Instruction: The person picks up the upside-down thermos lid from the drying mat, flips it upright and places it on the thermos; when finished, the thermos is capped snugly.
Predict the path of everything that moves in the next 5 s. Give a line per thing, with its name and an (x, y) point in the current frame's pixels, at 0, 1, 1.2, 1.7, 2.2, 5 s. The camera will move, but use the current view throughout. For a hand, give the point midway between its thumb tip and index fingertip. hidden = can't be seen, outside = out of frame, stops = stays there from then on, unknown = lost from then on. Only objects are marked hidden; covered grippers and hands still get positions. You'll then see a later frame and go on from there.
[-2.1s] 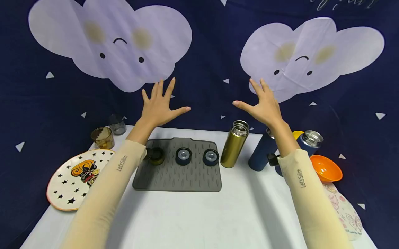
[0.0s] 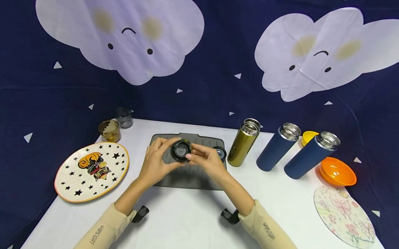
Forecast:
gold thermos lid: (181, 150) (190, 152) (194, 144) (226, 124) (249, 119) (249, 125)
left hand: (182, 152) (194, 153) (198, 145) (229, 125) (252, 119) (241, 119)
right hand: (187, 150) (199, 155) (217, 146) (253, 136) (247, 134) (247, 133)

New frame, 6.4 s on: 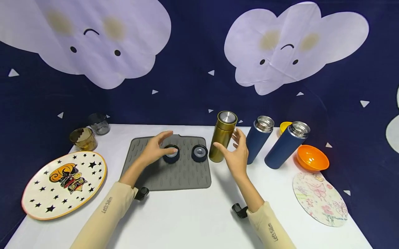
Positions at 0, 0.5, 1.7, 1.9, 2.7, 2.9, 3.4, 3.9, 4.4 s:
blue thermos lid with silver top: (171, 154) (171, 153) (181, 156) (181, 159) (180, 161) (187, 155) (240, 135) (271, 115) (269, 118)
left hand: (175, 141) (172, 151) (180, 156) (178, 152) (187, 163) (194, 157) (247, 137) (275, 115) (272, 118)
right hand: (226, 136) (208, 151) (186, 157) (185, 162) (190, 165) (207, 157) (259, 141) (261, 135) (260, 137)

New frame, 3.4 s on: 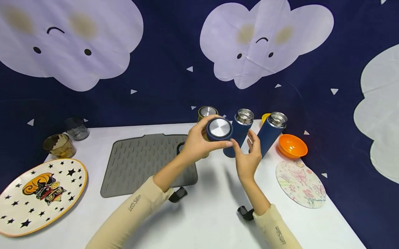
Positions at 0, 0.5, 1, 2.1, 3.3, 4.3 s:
blue thermos lid with silver top: (219, 129) (249, 108) (248, 111) stops
left hand: (226, 130) (254, 108) (252, 111) (248, 111) (243, 112) (248, 115)

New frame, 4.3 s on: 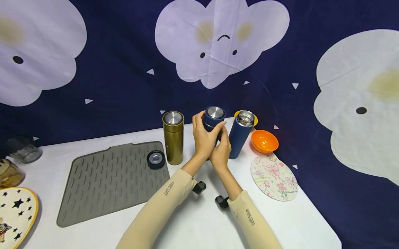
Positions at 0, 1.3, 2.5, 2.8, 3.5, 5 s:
blue thermos lid with black display top: (156, 159) (156, 159) (156, 159) (156, 159) (156, 159) (147, 170)
left hand: (216, 116) (213, 115) (218, 116) (212, 117) (167, 162) (149, 171)
right hand: (216, 131) (214, 133) (215, 131) (214, 132) (208, 143) (156, 168)

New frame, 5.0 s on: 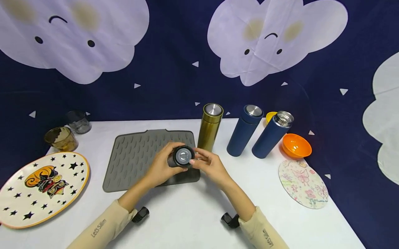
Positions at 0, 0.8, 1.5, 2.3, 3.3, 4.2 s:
blue thermos lid with black display top: (183, 156) (179, 166) (221, 145) (287, 111) (288, 117) (288, 117)
left hand: (187, 158) (185, 169) (227, 146) (291, 108) (289, 113) (291, 113)
right hand: (192, 156) (186, 170) (263, 136) (281, 128) stops

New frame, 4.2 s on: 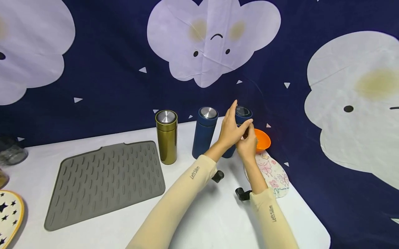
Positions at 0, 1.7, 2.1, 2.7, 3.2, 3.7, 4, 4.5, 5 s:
blue thermos lid with black display top: (243, 114) (242, 115) (245, 115) (244, 115) (251, 117) (245, 114) stops
left hand: (245, 110) (247, 113) (250, 114) (247, 113) (252, 116) (249, 113) stops

